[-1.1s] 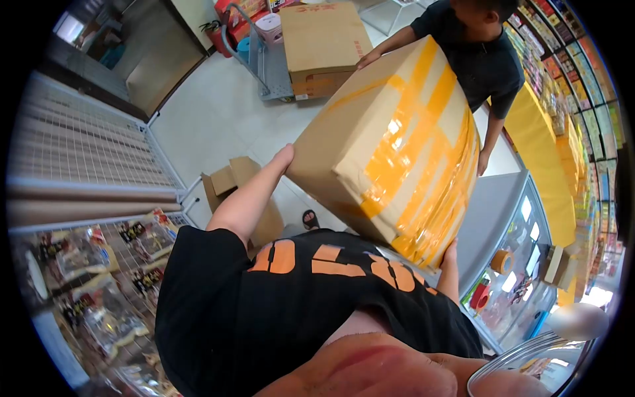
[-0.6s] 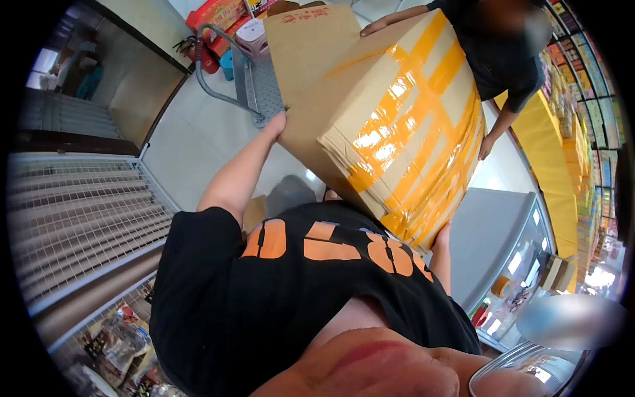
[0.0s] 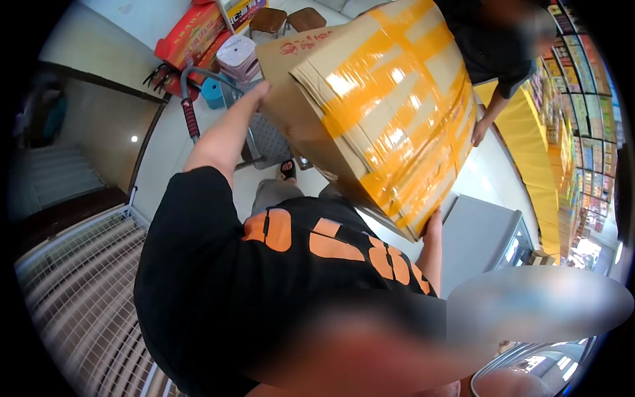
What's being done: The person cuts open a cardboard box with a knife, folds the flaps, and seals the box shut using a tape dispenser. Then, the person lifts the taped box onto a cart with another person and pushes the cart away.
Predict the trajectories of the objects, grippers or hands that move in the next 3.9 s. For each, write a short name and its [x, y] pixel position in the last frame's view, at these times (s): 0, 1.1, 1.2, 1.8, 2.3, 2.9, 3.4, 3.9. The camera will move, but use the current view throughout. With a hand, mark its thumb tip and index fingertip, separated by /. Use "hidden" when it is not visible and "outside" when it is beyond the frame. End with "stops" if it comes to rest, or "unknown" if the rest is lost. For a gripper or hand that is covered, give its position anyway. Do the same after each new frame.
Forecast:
large cardboard box with yellow tape: [375, 114] [346, 78] stops
gray platform cart with metal handle: [260, 134] [260, 134] [260, 134] [254, 125] [271, 142] [306, 174] [332, 184] [361, 184]
left hand: [285, 81]/[290, 89] [250, 104]/[245, 100] [222, 119]/[213, 114] [211, 139]/[211, 145] [243, 164]/[245, 167] [324, 209]/[328, 212] [368, 212]/[371, 213] [416, 208]/[413, 206]
right hand: [439, 206]/[426, 201] [366, 148]/[358, 156] [373, 161]/[364, 164] [338, 283]/[336, 284] [345, 313]/[344, 311] [416, 285]/[414, 281] [457, 263]/[453, 263] [518, 177]/[514, 174]

